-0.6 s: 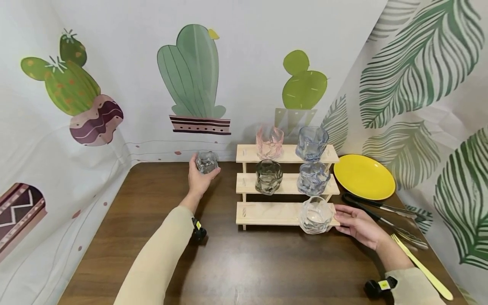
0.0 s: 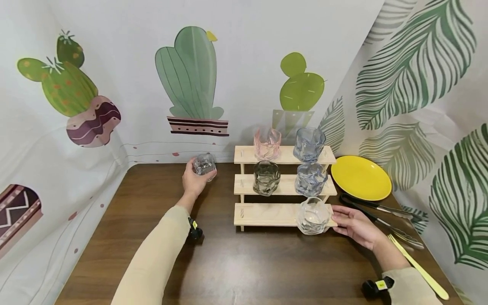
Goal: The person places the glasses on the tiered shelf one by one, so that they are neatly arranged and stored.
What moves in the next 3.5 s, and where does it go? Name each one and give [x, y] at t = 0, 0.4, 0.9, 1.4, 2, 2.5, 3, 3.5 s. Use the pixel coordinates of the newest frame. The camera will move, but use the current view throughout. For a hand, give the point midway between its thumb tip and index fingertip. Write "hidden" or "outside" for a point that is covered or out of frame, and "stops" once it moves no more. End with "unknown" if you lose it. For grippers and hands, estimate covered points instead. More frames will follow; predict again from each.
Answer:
clear faceted glass: [204, 165] [201, 166] [202, 172] [208, 188] [235, 205] [262, 211] [265, 210] [266, 211]
left hand: [205, 164] [203, 164] [203, 170] [210, 187] [239, 206] [266, 213] [269, 211] [270, 211]

